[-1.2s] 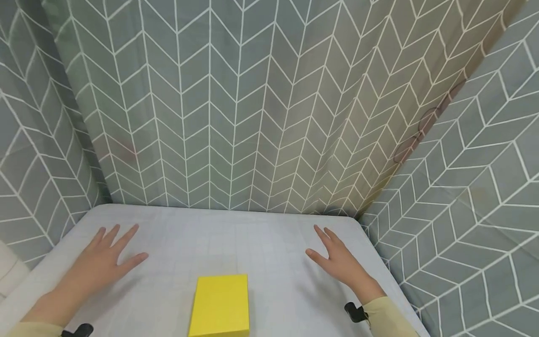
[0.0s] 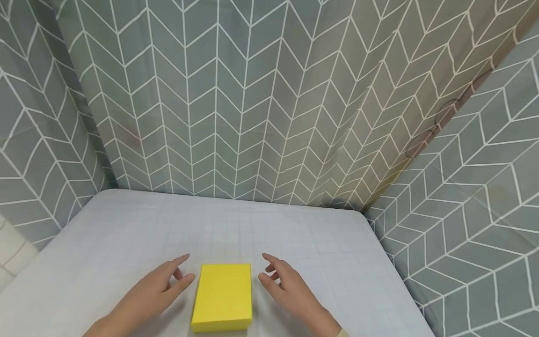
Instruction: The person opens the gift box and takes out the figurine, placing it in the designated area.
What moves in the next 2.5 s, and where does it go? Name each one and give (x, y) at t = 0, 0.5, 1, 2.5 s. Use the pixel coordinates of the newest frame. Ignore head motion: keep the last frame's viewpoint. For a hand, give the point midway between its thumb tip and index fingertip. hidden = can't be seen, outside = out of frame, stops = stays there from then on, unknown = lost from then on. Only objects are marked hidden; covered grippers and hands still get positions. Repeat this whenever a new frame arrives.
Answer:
yellow box lid: (223, 294) (223, 295) (223, 294) (175, 267)
left hand: (188, 269) (198, 280) (198, 281) (140, 266)
right hand: (258, 267) (245, 280) (245, 281) (200, 258)

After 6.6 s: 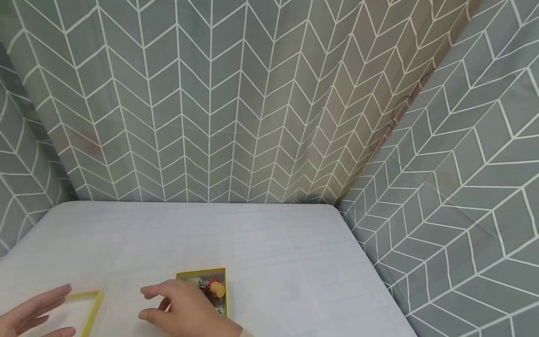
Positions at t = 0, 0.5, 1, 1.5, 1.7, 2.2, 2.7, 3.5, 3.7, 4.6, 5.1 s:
dark-haired girl figurine: hidden (206, 298) (206, 298) (206, 298) (206, 298) (209, 300) (209, 301) (208, 295) (208, 292) (216, 267) (234, 254)
left hand: (66, 308) (137, 295) (167, 297) (174, 301) (174, 300) (174, 296) (176, 296) (173, 297) stops
right hand: (135, 305) (182, 286) (190, 290) (194, 303) (195, 307) (198, 315) (198, 320) (193, 310) (194, 301) (209, 272) (226, 258)

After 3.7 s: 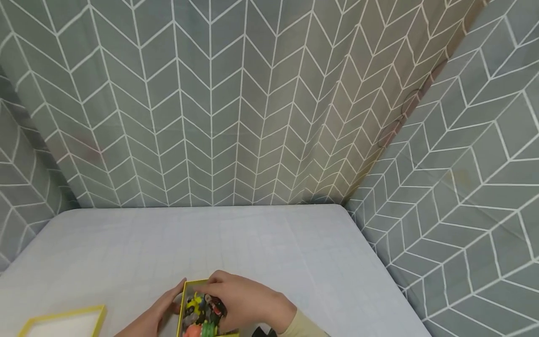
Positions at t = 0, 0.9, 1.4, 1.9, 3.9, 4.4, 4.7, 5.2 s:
dark-haired girl figurine: (215, 306) (222, 278) (241, 263) (253, 258) (263, 255) stops
right hand: (200, 313) (215, 282) (232, 266) (246, 262) (258, 259) (258, 259) (259, 250) (244, 256)

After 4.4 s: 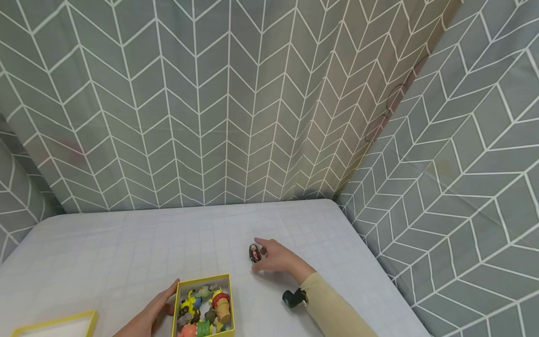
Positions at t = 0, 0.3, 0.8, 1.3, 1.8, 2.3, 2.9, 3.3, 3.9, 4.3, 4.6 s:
small gray figurine: (184, 319) (184, 319) (184, 319) (184, 319) (184, 319) (184, 318) (183, 318) (183, 317) (187, 306) (187, 304) (184, 301)
right hand: (251, 256) (252, 247) (236, 253) (216, 271) (186, 308) (177, 327) (178, 327) (179, 326) (186, 307) (185, 306) (180, 308)

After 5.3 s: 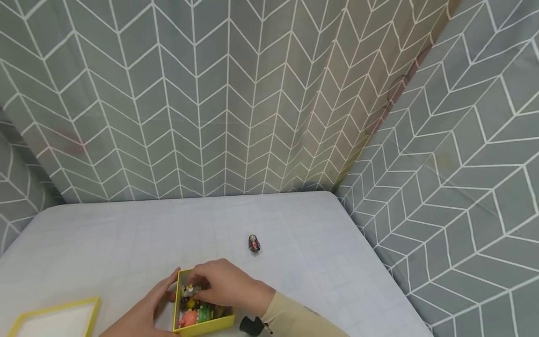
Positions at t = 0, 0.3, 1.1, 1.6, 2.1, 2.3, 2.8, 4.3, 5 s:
small gray figurine: (190, 291) (192, 285) (211, 268) (230, 254) (251, 240) (259, 236) (273, 233) (278, 239) (276, 241)
right hand: (184, 297) (183, 293) (200, 279) (219, 262) (242, 246) (250, 241) (265, 237) (273, 244) (272, 244)

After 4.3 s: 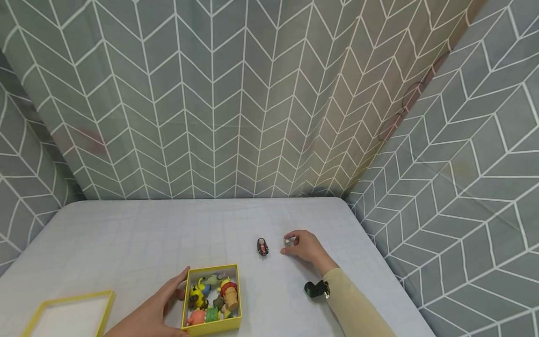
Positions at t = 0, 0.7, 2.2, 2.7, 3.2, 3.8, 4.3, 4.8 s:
right hand: (282, 247) (281, 247) (235, 259) (217, 273) (205, 290) (201, 311) (200, 314) (200, 318)

